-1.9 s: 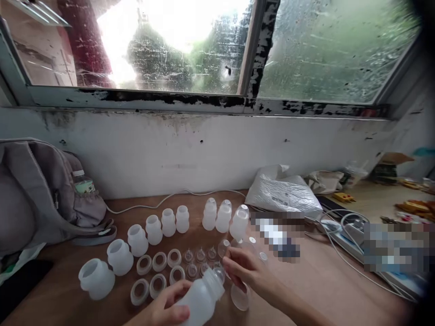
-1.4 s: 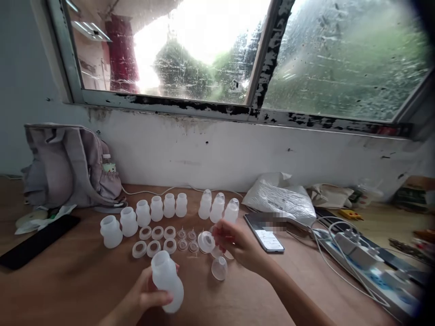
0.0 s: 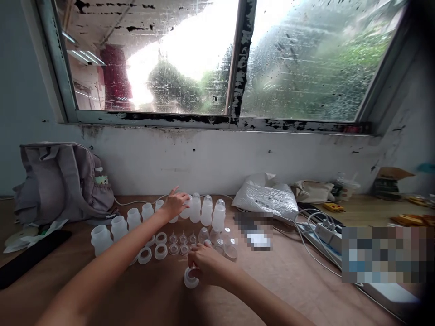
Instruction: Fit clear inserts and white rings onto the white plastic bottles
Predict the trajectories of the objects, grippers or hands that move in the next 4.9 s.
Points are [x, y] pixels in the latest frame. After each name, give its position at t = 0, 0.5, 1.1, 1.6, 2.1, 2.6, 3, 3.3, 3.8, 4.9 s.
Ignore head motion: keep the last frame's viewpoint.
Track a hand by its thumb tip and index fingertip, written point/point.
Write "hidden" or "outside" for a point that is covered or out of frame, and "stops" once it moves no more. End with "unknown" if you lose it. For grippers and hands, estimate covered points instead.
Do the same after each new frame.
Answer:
white plastic bottle: [195, 210] [195, 210] [195, 210] [195, 210] [195, 210] [195, 210] [190, 217] [183, 247] [172, 261] [176, 254]
white screw ring: [191, 278] [190, 278] [161, 297] [137, 285] [122, 277] stops
white screw ring: [196, 201] [196, 201] [196, 201] [196, 201] [196, 201] [196, 203] [196, 205] [184, 225] [184, 228] [183, 250]
clear silicone nipple: [192, 273] [192, 272] [161, 293] [168, 265] stops
clear silicone nipple: hidden hidden hidden hidden hidden hidden hidden hidden [183, 218] [187, 248]
clear dome cap: [196, 197] [196, 197] [196, 197] [196, 197] [196, 197] [197, 199] [198, 201] [183, 216] [185, 216] [225, 261]
left hand: [189, 204]/[190, 200] [186, 207]/[188, 199] [155, 308]/[162, 291] [129, 292]/[135, 280] [118, 281]/[121, 265] [167, 238]/[169, 226] [181, 229]/[176, 207] [193, 242]/[187, 226] [176, 250]/[187, 252] [175, 270]/[170, 258]
right hand: [195, 274]/[191, 269] [196, 282]/[190, 268] [162, 306]/[164, 293] [169, 274]/[168, 266] [175, 244]/[178, 234] [195, 199]/[198, 190] [193, 207]/[196, 200] [180, 216]/[180, 212] [187, 212]/[182, 209] [219, 262]/[220, 256]

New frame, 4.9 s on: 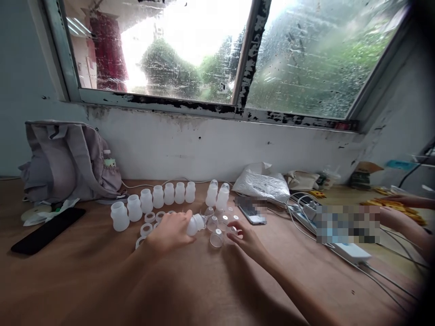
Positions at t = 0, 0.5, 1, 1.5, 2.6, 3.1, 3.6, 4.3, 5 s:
white plastic bottle: [190, 226] [196, 221] [196, 222] [188, 225] [173, 194] [186, 201] [201, 196] stops
white screw ring: [198, 222] [201, 215] [202, 211] [198, 200] [177, 254] [177, 254] [177, 254] [178, 242] [196, 255]
clear silicone nipple: [206, 218] [207, 211] [208, 204] [204, 191] [177, 249] [177, 249] [177, 249] [179, 237] [190, 251]
left hand: [195, 235]/[190, 227] [200, 227]/[197, 217] [209, 229]/[208, 220] [204, 221]/[206, 216] [182, 198]/[174, 183] [192, 211]/[187, 186] [180, 239]/[180, 225] [178, 242]/[181, 237] [189, 252]/[192, 253]
right hand: [228, 232]/[228, 228] [204, 207]/[204, 209] [195, 202]/[203, 208] [210, 190]/[205, 191] [178, 240]/[179, 234] [198, 197]/[198, 198] [204, 193]/[203, 193] [202, 186]/[201, 184] [197, 266]/[192, 249]

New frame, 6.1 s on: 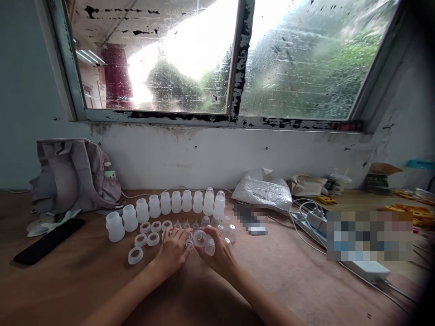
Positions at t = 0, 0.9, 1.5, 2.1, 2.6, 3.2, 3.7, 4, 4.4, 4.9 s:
white plastic bottle: [209, 204] [209, 204] [209, 204] [206, 200] [179, 263] [138, 265] [172, 259] [182, 255] [188, 272] [173, 276]
white screw ring: [200, 239] [152, 251] [153, 244] [151, 249] [149, 253] stops
white screw ring: [209, 196] [209, 196] [209, 196] [208, 191] [187, 255] [149, 254] [181, 251] [188, 246] [195, 261] [183, 245]
clear silicone nipple: hidden hidden hidden hidden [194, 252] [156, 248] [187, 247] [192, 251] [200, 257] [187, 237]
clear dome cap: [210, 191] [210, 191] [210, 191] [209, 187] [196, 252] [250, 238] [228, 239] [235, 246] stops
left hand: [189, 245]/[194, 232] [149, 257]/[151, 257] [153, 249]/[159, 238] [172, 241]/[175, 229] [179, 267]/[182, 254] [138, 270]/[141, 256] [177, 264]/[174, 249] [190, 261]/[186, 249] [197, 278]/[193, 265] [181, 271]/[190, 268]
right hand: [199, 246]/[202, 232] [186, 268]/[183, 258] [195, 235]/[190, 230] [206, 192]/[208, 186] [194, 262]/[192, 247] [243, 240]/[245, 227] [216, 241]/[216, 233] [185, 244]/[191, 238] unknown

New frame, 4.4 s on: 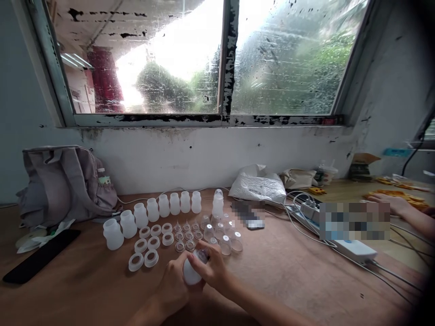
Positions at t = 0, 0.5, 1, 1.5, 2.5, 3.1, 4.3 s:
white plastic bottle: [191, 273] [177, 278] [180, 285] [182, 279] [176, 247] [205, 204] [206, 204]
white screw ring: [198, 261] [185, 246] [191, 255] [192, 250] [184, 274] [182, 272] [186, 261]
clear silicone nipple: [202, 256] [189, 237] [195, 245] [195, 241] [184, 267] [182, 266] [183, 255]
left hand: [201, 278]/[196, 265] [184, 273]/[193, 269] [191, 277]/[197, 275] [186, 267]/[195, 262] [183, 254]/[173, 233] [190, 272]/[187, 265] [183, 255]/[185, 254]

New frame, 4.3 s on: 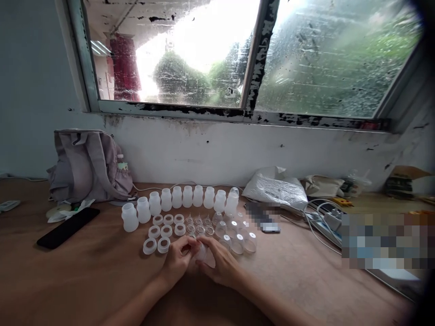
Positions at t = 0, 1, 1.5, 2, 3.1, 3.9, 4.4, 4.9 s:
white plastic bottle: [231, 204] [231, 204] [231, 204] [231, 204] [231, 203] [202, 258] [163, 266] [182, 263]
white screw ring: [202, 254] [229, 231] [207, 253] [178, 242] stops
white screw ring: [233, 196] [233, 196] [233, 196] [233, 196] [234, 195] [211, 251] [174, 258] [195, 256]
clear silicone nipple: [198, 247] [213, 238] stops
clear silicone nipple: hidden hidden hidden hidden hidden [217, 248] [183, 254] [205, 252]
clear dome cap: [235, 191] [235, 191] [235, 191] [235, 191] [235, 190] [219, 248] [257, 251] [253, 257]
left hand: [197, 247]/[199, 247] [215, 239]/[216, 227] [196, 258]/[202, 254] [182, 249]/[179, 244] [181, 244]/[181, 233] [207, 269]/[210, 246] [168, 274]/[174, 254] [190, 275]/[190, 252]
right hand: [202, 263]/[198, 241] [224, 233]/[224, 223] [203, 259]/[202, 247] [216, 234]/[212, 227] [230, 199]/[236, 188] [210, 261]/[209, 246] [254, 259]/[249, 245] [259, 264]/[252, 251]

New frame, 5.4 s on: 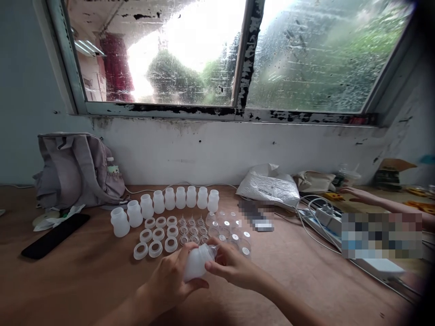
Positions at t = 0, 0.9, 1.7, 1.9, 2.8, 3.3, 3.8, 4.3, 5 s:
white plastic bottle: [194, 265] [185, 291] [173, 276] [174, 277] [175, 282] [177, 280] [178, 284] [177, 280] [181, 254]
white screw ring: [206, 255] [203, 264] [193, 257] [193, 258] [196, 261] [196, 259] [198, 261] [198, 256] [200, 263]
clear silicone nipple: [213, 251] [210, 259] [200, 251] [200, 252] [202, 254] [203, 252] [204, 255] [205, 247] [203, 258]
left hand: [204, 280]/[197, 248] [189, 275]/[204, 298] [182, 253]/[193, 273] [183, 253]/[194, 272] [183, 252]/[198, 283] [182, 252]/[200, 281] [185, 257]/[199, 284] [183, 253]/[198, 279] [178, 243]/[190, 244]
right hand: [205, 262]/[205, 252] [197, 264]/[203, 266] [203, 246]/[206, 254] [202, 244]/[207, 256] [208, 250]/[207, 260] [208, 248]/[206, 256] [205, 246]/[210, 257] [209, 244]/[210, 250] [202, 257]/[199, 254]

